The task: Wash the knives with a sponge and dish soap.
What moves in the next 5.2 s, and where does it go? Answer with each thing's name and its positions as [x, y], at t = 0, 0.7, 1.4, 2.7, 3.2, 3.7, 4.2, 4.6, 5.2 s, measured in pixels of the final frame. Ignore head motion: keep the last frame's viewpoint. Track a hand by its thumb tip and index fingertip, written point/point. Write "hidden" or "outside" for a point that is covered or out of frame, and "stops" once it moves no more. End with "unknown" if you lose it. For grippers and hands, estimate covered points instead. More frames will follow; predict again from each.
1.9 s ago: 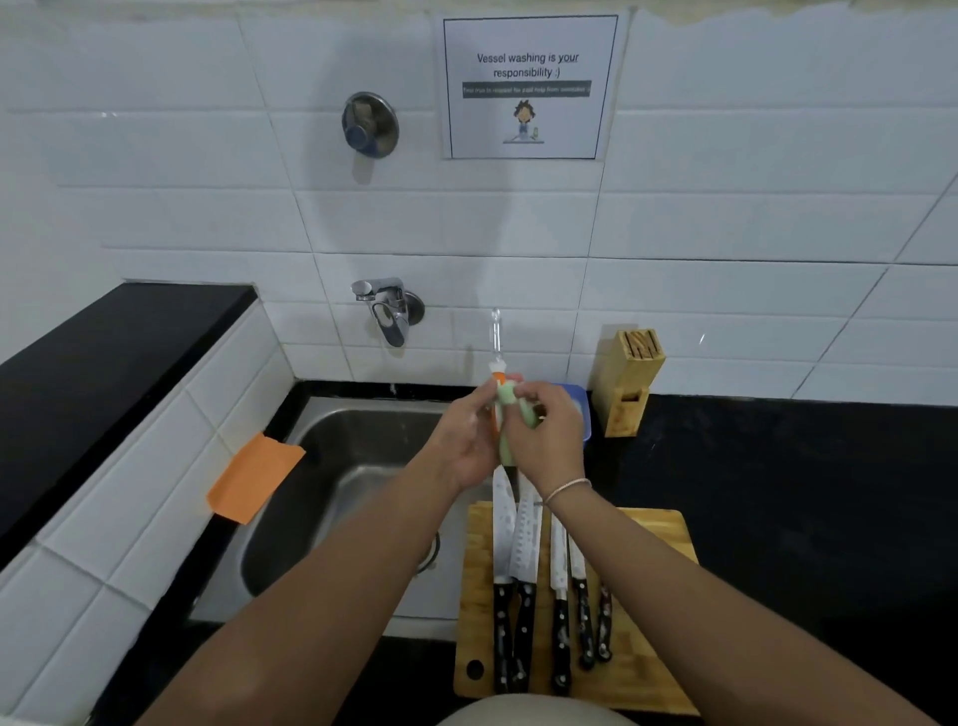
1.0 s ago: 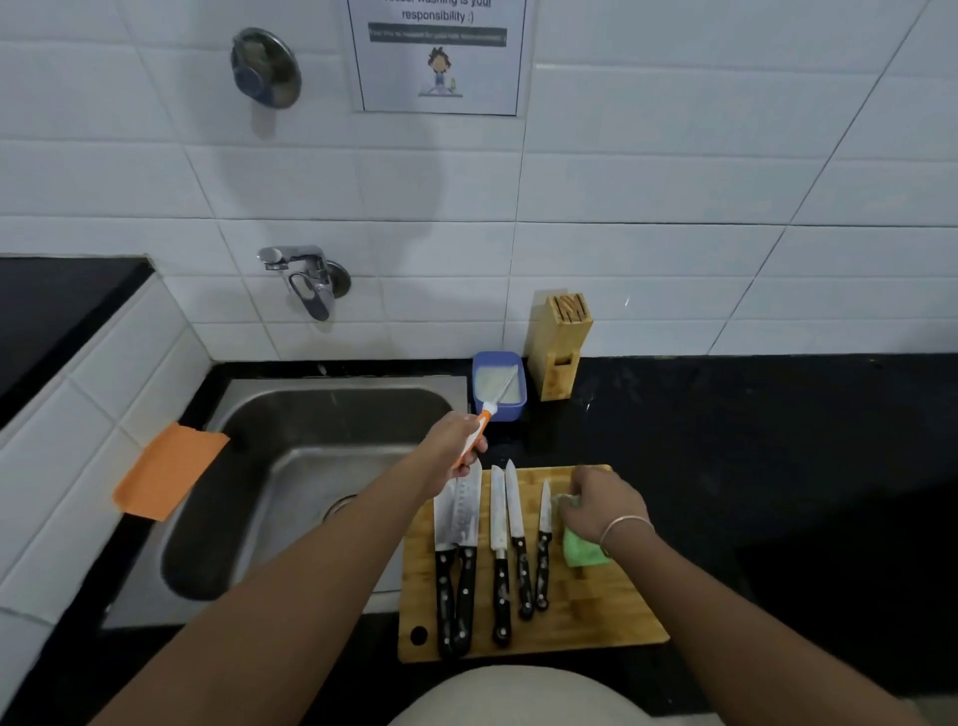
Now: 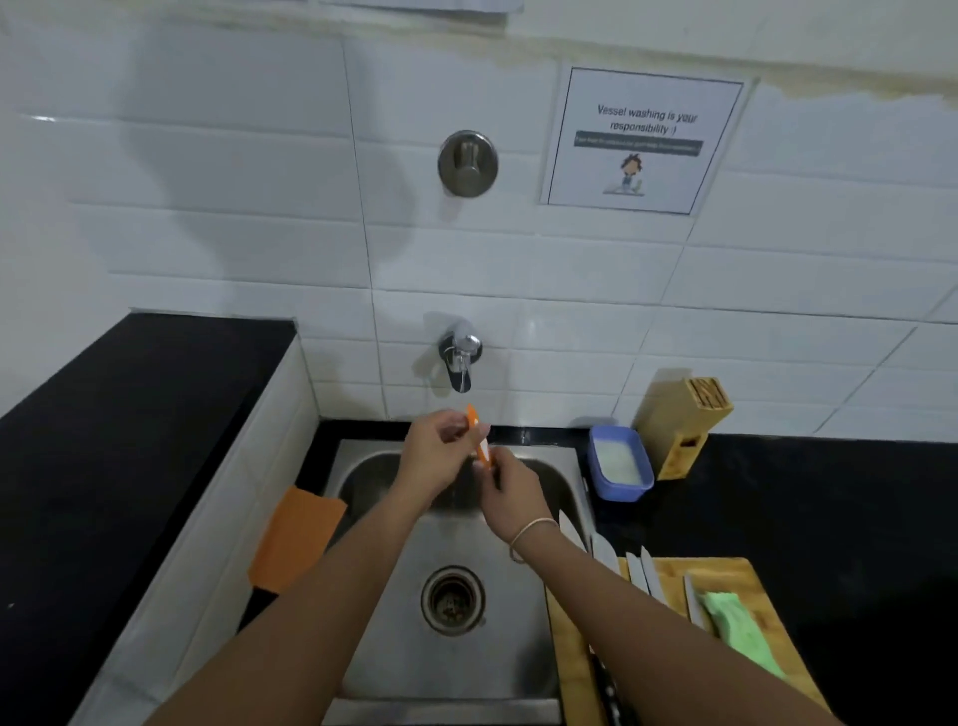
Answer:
small knife with orange and white handle: [484, 449] [460, 422] [473, 438] [454, 437] [454, 442] stops
left hand: [485, 429]/[480, 431] [461, 370]/[475, 370] [482, 381]/[486, 388] [444, 367]/[435, 397] [447, 357]/[446, 386] [472, 382]/[483, 411] [483, 368]/[478, 402] [462, 376]/[466, 392] [448, 361]/[448, 388]
right hand: [478, 465]/[478, 476] [456, 431]/[449, 441] [473, 438]/[458, 451] [453, 446]/[442, 454] [453, 449]/[443, 456] [455, 456]/[442, 461] [451, 453]/[439, 447] [448, 438]/[437, 444] [448, 452]/[439, 451]

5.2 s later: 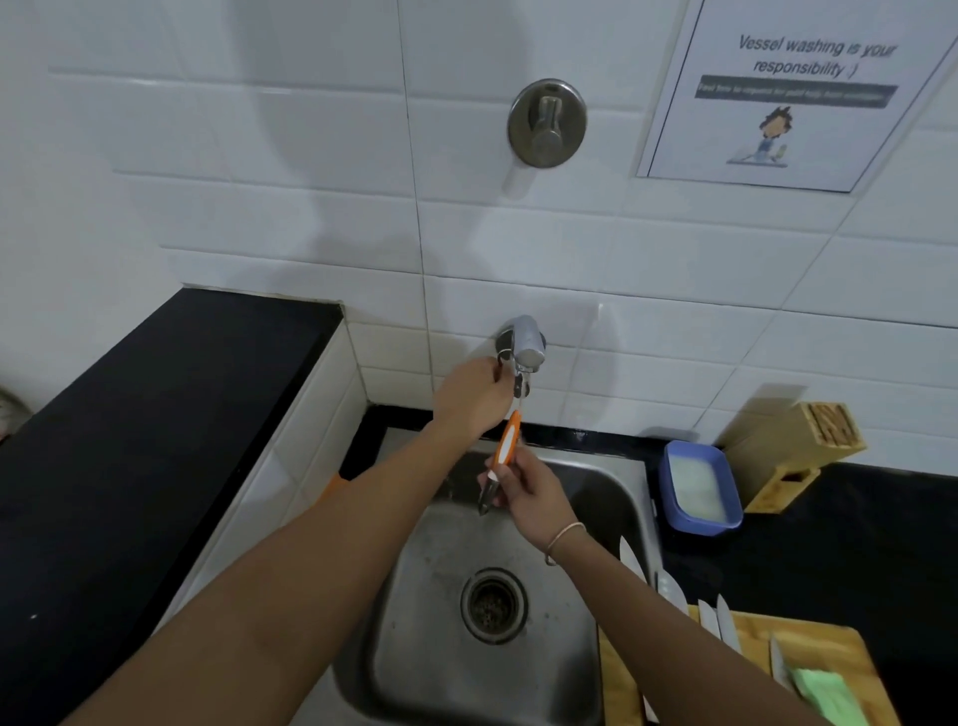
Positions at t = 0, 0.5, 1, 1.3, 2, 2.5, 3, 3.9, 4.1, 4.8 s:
small knife with orange and white handle: [503, 457] [502, 461] [502, 459] [501, 457] [500, 454] [497, 418] [498, 424] [532, 423] [519, 423] [503, 412]
left hand: [506, 360]/[503, 391] [503, 366]/[505, 400] [550, 423]/[557, 443] [525, 385]/[514, 428] [496, 378]/[512, 391] [471, 358]/[493, 369] [490, 356]/[509, 366] [550, 408]/[547, 420] [544, 402]/[532, 429] [533, 413]/[532, 446]
right hand: [498, 465]/[488, 463] [496, 471]/[487, 467] [506, 475]/[493, 470] [491, 480]/[478, 471] [511, 439]/[498, 475] [509, 422]/[486, 443] [511, 426]/[494, 464] [481, 485]/[470, 488] [479, 474]/[470, 486] [488, 468]/[468, 480]

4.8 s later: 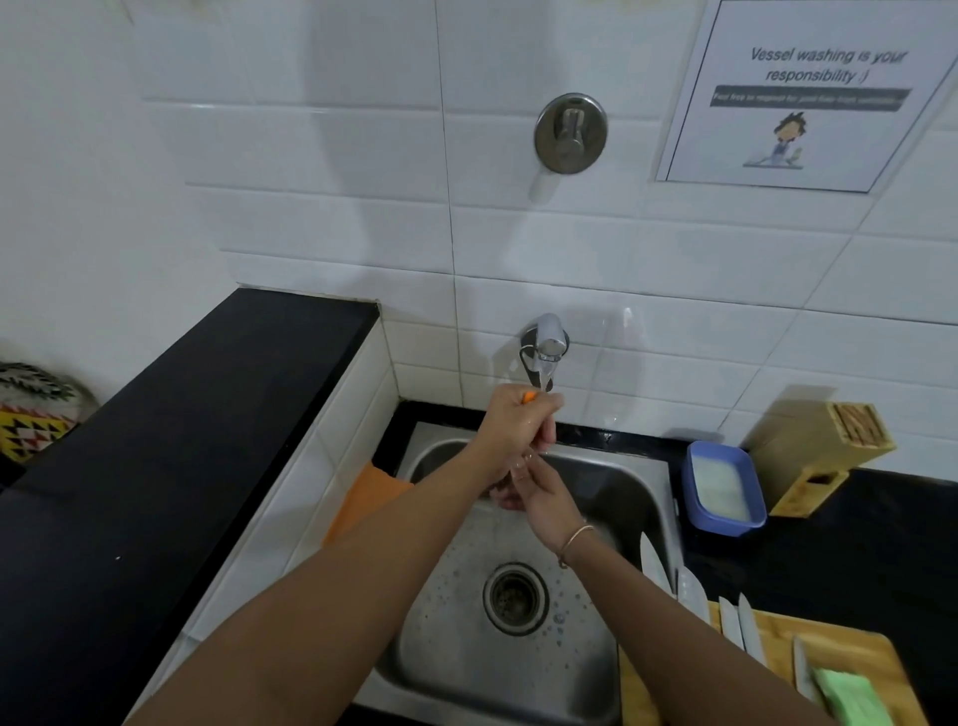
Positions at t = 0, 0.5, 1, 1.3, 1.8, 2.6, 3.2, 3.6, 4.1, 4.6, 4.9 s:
small knife with orange and white handle: [527, 401] [514, 389] [507, 390] [514, 386] [509, 388] [521, 427] [525, 424] [519, 390] [549, 451] [540, 397] [555, 401]
left hand: [556, 404]/[553, 432] [488, 342]/[502, 350] [473, 339]/[490, 343] [487, 334]/[502, 335] [484, 335]/[500, 334] [508, 373]/[524, 371] [523, 363]/[534, 384] [491, 336]/[509, 343] [577, 418]/[589, 429] [548, 396]/[561, 393] [558, 402]/[573, 398]
right hand: [512, 454]/[493, 465] [523, 404]/[504, 417] [511, 418]/[495, 412] [529, 391]/[512, 422] [518, 413]/[500, 420] [519, 442]/[510, 469] [531, 439]/[515, 455] [529, 411]/[510, 417] [519, 474]/[513, 454] [527, 424]/[538, 413] [539, 426]/[549, 420]

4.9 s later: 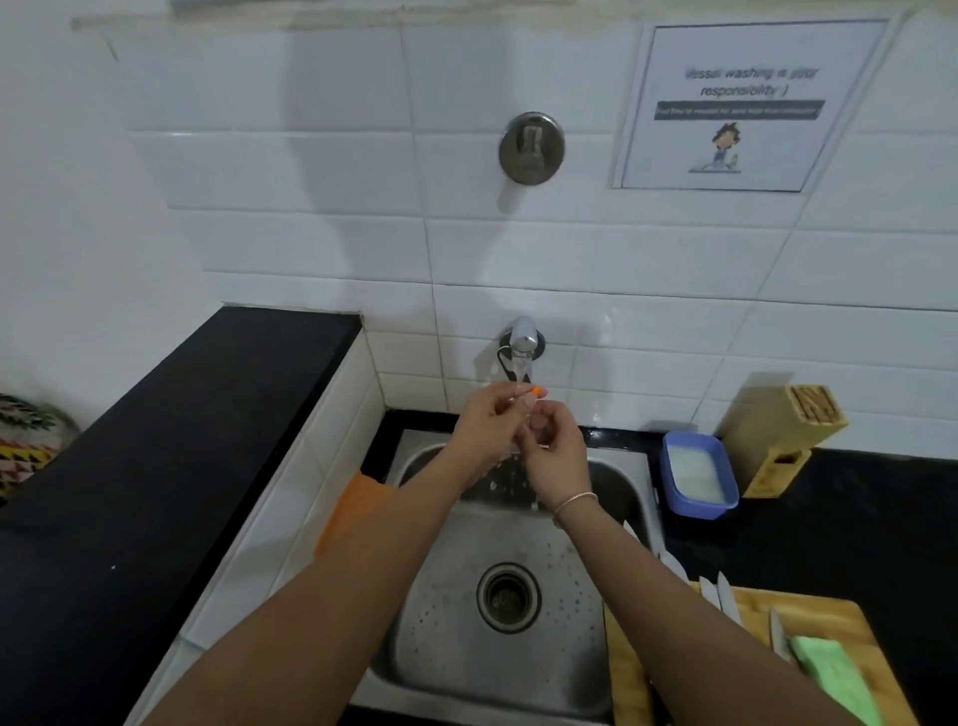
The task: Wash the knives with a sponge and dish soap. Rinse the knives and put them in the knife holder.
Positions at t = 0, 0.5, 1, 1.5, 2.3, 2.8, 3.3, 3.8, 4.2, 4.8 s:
small knife with orange and white handle: [530, 397] [626, 463] outside outside outside outside outside hidden hidden hidden
large pointed chef's knife with black handle: [668, 669] [668, 669] [668, 669] [668, 669] [668, 669] [663, 671] [611, 637] [534, 542] [512, 499] [507, 481]
left hand: [530, 396]/[544, 391] [599, 435]/[616, 430] outside [949, 527]/outside [653, 619]/[634, 620] [671, 717]/[648, 711] [610, 657]/[589, 665] [530, 544]/[517, 555] [477, 462]/[490, 485] [467, 424]/[476, 419]
right hand: [515, 420]/[524, 414] [670, 492]/[663, 492] outside [945, 565]/[929, 553] [662, 569]/[670, 578] [653, 599]/[668, 617] [630, 575]/[599, 566] [526, 561]/[520, 542] [501, 481]/[524, 493] [491, 450]/[501, 459]

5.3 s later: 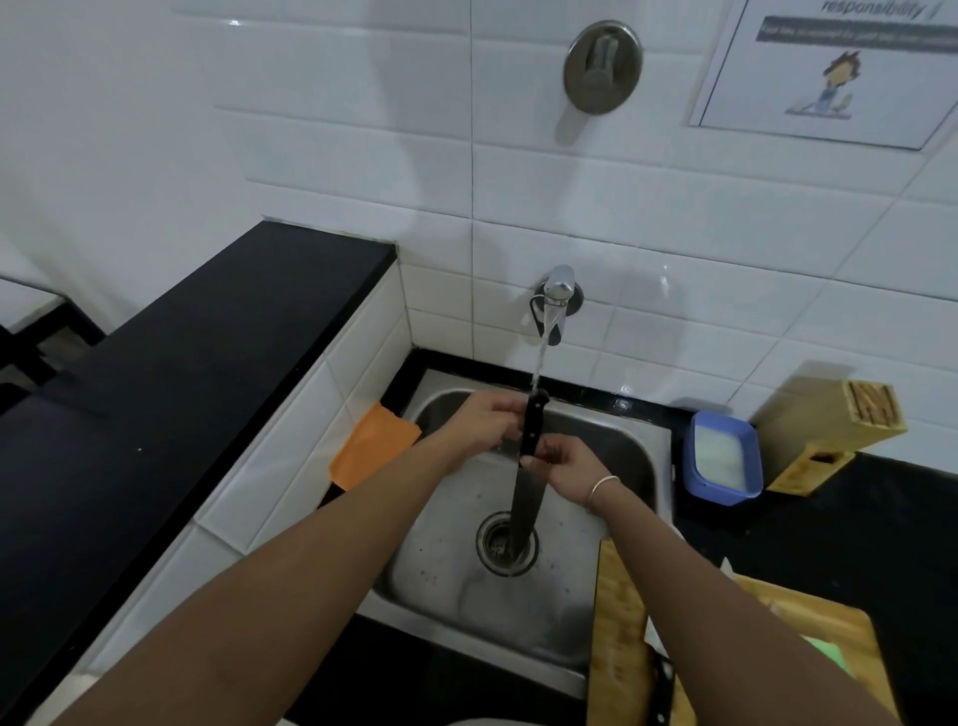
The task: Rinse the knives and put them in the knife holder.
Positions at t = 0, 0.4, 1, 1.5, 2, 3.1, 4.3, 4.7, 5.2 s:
large pointed chef's knife with black handle: [528, 472] [531, 434] [536, 427] [514, 451] [531, 408] [522, 382] [531, 378] [501, 366] [523, 394]
left hand: [513, 432]/[541, 412] [551, 378]/[550, 368] [548, 343]/[558, 339] [563, 328]/[550, 371] [534, 302]/[535, 342] [509, 300]/[509, 313] [529, 303]/[509, 312] [472, 282]/[450, 289] [509, 315]/[521, 307]
right hand: [523, 464]/[527, 467] [518, 417]/[546, 423] [525, 433]/[529, 442] [511, 433]/[525, 448] [515, 406]/[525, 415] [514, 391]/[527, 396] [514, 376]/[530, 398] [547, 454]/[560, 467] [523, 408]/[540, 386]

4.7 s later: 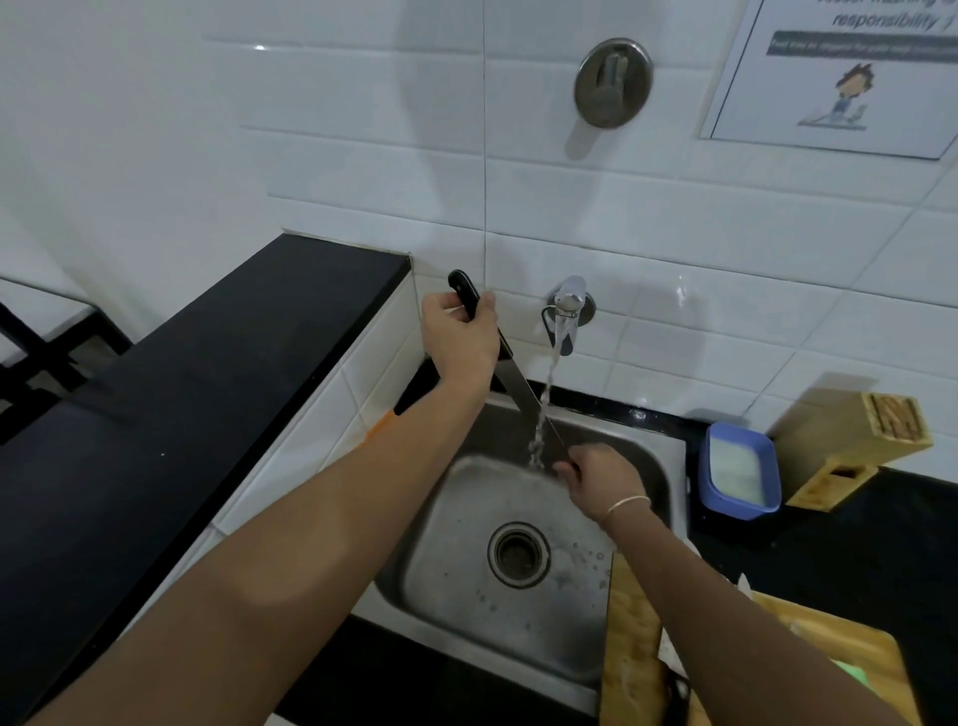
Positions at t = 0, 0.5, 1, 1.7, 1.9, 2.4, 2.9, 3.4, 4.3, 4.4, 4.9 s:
large pointed chef's knife with black handle: [513, 377] [535, 405] [543, 414] [525, 361] [528, 366] [533, 418] [551, 408] [568, 410] [537, 418] [548, 421] [734, 490]
left hand: [485, 294]/[463, 301] [522, 326]/[533, 318] [554, 339]/[553, 332] [497, 274]/[497, 274] [505, 283]/[505, 279] [555, 386]/[564, 368] [537, 421]/[549, 404] [547, 427]/[529, 450] [534, 425]/[535, 424] [544, 426]/[546, 421] [677, 470]/[699, 469]
right hand: [559, 465]/[572, 479] [535, 419]/[552, 397] [535, 407]/[560, 425] [547, 453]/[558, 464] [559, 482]/[562, 481] [542, 413]/[567, 370] [567, 363]/[579, 341] [620, 369]/[633, 356] [560, 388]/[578, 325] [573, 394]/[595, 333] [774, 454]/[825, 405]

